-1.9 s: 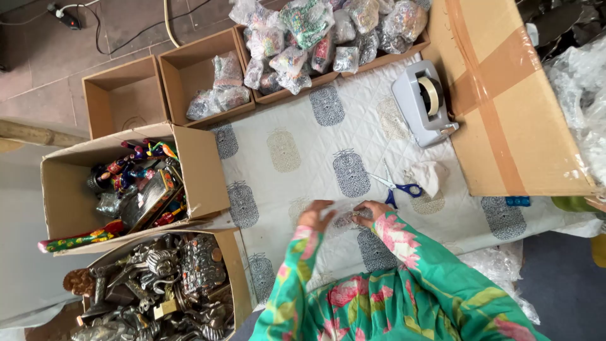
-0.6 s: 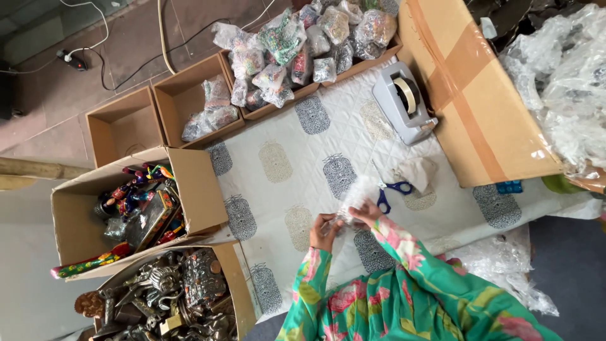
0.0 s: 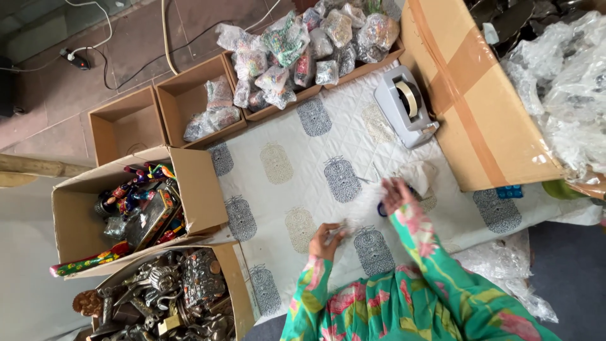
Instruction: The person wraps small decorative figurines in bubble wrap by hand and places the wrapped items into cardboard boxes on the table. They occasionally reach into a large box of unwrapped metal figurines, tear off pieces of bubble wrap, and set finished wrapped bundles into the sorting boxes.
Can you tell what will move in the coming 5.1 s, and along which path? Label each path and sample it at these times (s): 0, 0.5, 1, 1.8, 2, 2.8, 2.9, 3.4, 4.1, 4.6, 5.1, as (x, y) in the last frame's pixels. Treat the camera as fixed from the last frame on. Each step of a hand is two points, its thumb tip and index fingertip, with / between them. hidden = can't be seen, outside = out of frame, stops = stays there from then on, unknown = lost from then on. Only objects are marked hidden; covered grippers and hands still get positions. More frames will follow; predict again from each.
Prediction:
small figurine in bubble wrap: (343, 230) (329, 224) (334, 223) (338, 228) (340, 228) (340, 231) (342, 232) (331, 228) (330, 228) (313, 219) (330, 217)
blue-handled scissors: (383, 199) (386, 193) (396, 217) (370, 229) (370, 228) (370, 227) (368, 224) (371, 227) (368, 231) (366, 205) (337, 211)
bubble wrap offcuts: hidden hidden hidden hidden hidden hidden hidden (353, 203) (344, 200) (368, 172) (366, 164)
left hand: (344, 234)/(337, 229) (326, 230)/(320, 226) (332, 232)/(324, 227) (335, 235)/(330, 229) (335, 235)/(330, 229) (333, 237)/(329, 231) (334, 239)/(330, 233) (324, 239)/(320, 233) (322, 238)/(317, 232) (309, 226)/(308, 226) (331, 228)/(327, 228)
right hand: (402, 183)/(394, 181) (383, 207)/(393, 189) (405, 235)/(416, 218) (376, 244)/(381, 236) (378, 243)/(386, 238) (376, 235)/(384, 237) (375, 235)/(384, 235) (373, 235)/(381, 234) (374, 240)/(381, 240) (380, 207)/(358, 217) (333, 231)/(346, 211)

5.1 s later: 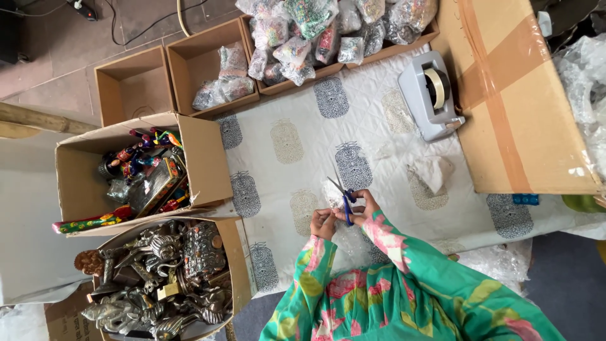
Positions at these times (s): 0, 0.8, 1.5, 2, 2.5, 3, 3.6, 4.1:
small figurine in bubble wrap: (334, 201) (340, 215) (337, 223) (297, 197) (322, 207) stops
blue-handled scissors: (345, 196) (346, 196) (344, 200) (371, 223) (354, 212) stops
left hand: (335, 211)/(330, 211) (326, 241)/(331, 191) (338, 236)/(331, 214) (308, 203)/(291, 201) (332, 216)/(315, 205) (326, 217)/(311, 210) (324, 219)/(311, 215) (325, 221)/(313, 215)
right hand: (338, 216)/(352, 196) (344, 220)/(341, 200) (342, 211)/(341, 199) (367, 231)/(364, 219) (352, 224)/(349, 219) (356, 227)/(358, 227) (358, 230)/(370, 230) (353, 222)/(363, 227)

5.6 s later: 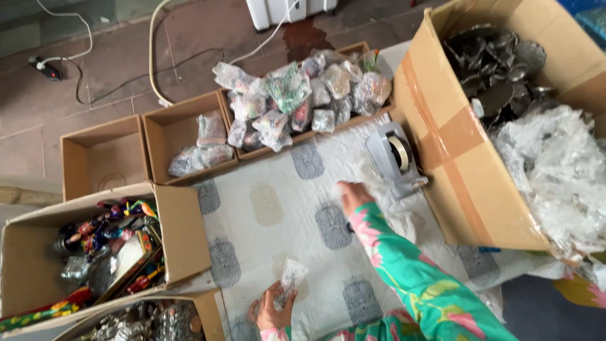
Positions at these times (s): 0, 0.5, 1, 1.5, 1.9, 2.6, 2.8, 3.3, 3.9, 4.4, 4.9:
small figurine in bubble wrap: (289, 281) (299, 272) (313, 289) (315, 294) (315, 291) (316, 289) (323, 266) (321, 263) (338, 284) (343, 282) (328, 274)
bubble wrap offcuts: (352, 180) (369, 201) (594, 222) hidden hidden hidden hidden hidden hidden hidden hidden
left hand: (294, 292)/(280, 289) (303, 284)/(289, 274) (315, 301)/(304, 282) (319, 305)/(306, 288) (320, 303)/(307, 286) (328, 297)/(313, 284) (327, 276)/(315, 275) (320, 271)/(319, 274) (333, 308)/(328, 269) (330, 291)/(329, 280) (326, 278)/(324, 272)
right hand: (345, 195)/(340, 184) (363, 204)/(365, 198) (572, 220)/(584, 206) (530, 199)/(534, 204) (507, 209)/(533, 207) (487, 236)/(496, 227) (344, 280)/(359, 247) (331, 281)/(334, 265) (341, 276)/(333, 274) (342, 272)/(335, 274) (413, 188)/(419, 183)

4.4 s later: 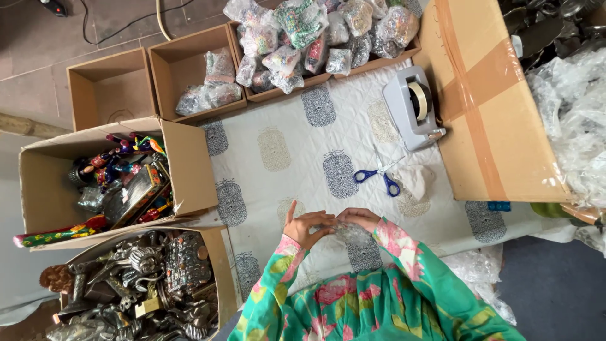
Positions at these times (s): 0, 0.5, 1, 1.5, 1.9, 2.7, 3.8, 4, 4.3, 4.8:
small figurine in bubble wrap: (347, 229) (332, 220) (333, 226) (334, 225) (333, 226) (332, 229) (329, 215) (330, 216) (329, 214) (333, 208)
left hand: (333, 236)/(333, 226) (330, 224)/(328, 218) (331, 229)/(329, 223) (332, 230)/(329, 223) (330, 230)/(327, 223) (329, 235)/(326, 230) (324, 224)/(315, 207) (325, 224)/(316, 208) (326, 224)/(308, 220) (322, 223)/(300, 223)
right hand: (345, 220)/(338, 222) (428, 141)/(435, 136) (429, 134)/(434, 133) (434, 132)/(445, 125) (432, 142)/(443, 145) (432, 141)/(442, 146) (337, 219)/(345, 215) (335, 219)/(345, 216) (332, 218)/(344, 217) (332, 216)/(350, 199)

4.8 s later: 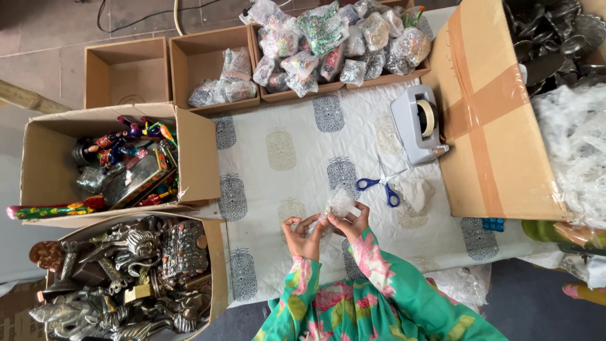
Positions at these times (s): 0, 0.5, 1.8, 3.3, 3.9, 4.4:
small figurine in bubble wrap: (334, 208) (330, 212) (339, 223) (330, 219) (336, 218) (326, 219)
left hand: (323, 221)/(301, 220) (318, 214)/(315, 208) (325, 224)/(333, 215) (334, 220)/(316, 213) (331, 224)/(316, 208) (328, 223)/(310, 213)
right hand: (333, 216)/(351, 203) (334, 220)/(336, 207) (342, 220)/(341, 212) (339, 222)/(341, 202) (344, 219)/(345, 206) (340, 223)/(334, 216)

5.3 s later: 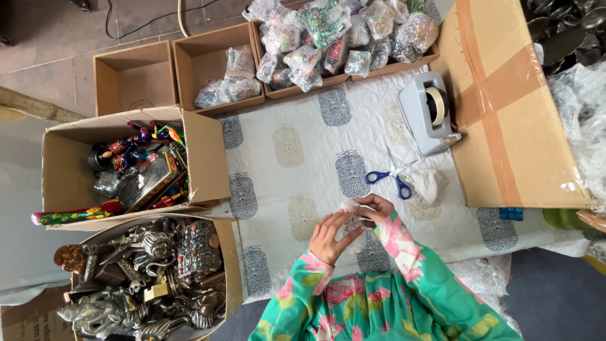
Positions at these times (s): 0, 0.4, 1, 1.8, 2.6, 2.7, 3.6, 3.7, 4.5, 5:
small figurine in bubble wrap: (350, 215) (345, 218) (333, 212) (350, 202) (347, 207) (343, 205) (336, 203) (339, 202) (343, 206) (346, 217)
left hand: (346, 236)/(360, 224) (345, 235)/(351, 220) (322, 214)/(325, 207) (332, 218)/(326, 198) (341, 218)/(339, 210) (332, 214)/(330, 207) (323, 204)/(322, 194) (324, 206)/(323, 193) (332, 212)/(331, 198) (353, 230)/(343, 192)
right hand: (359, 210)/(358, 203) (357, 206)/(356, 203) (339, 223)/(334, 211) (364, 200)/(365, 188) (359, 206)/(358, 195) (355, 208)/(360, 198) (341, 214)/(347, 210) (343, 213)/(350, 204) (352, 210)/(356, 201) (353, 218)/(349, 208)

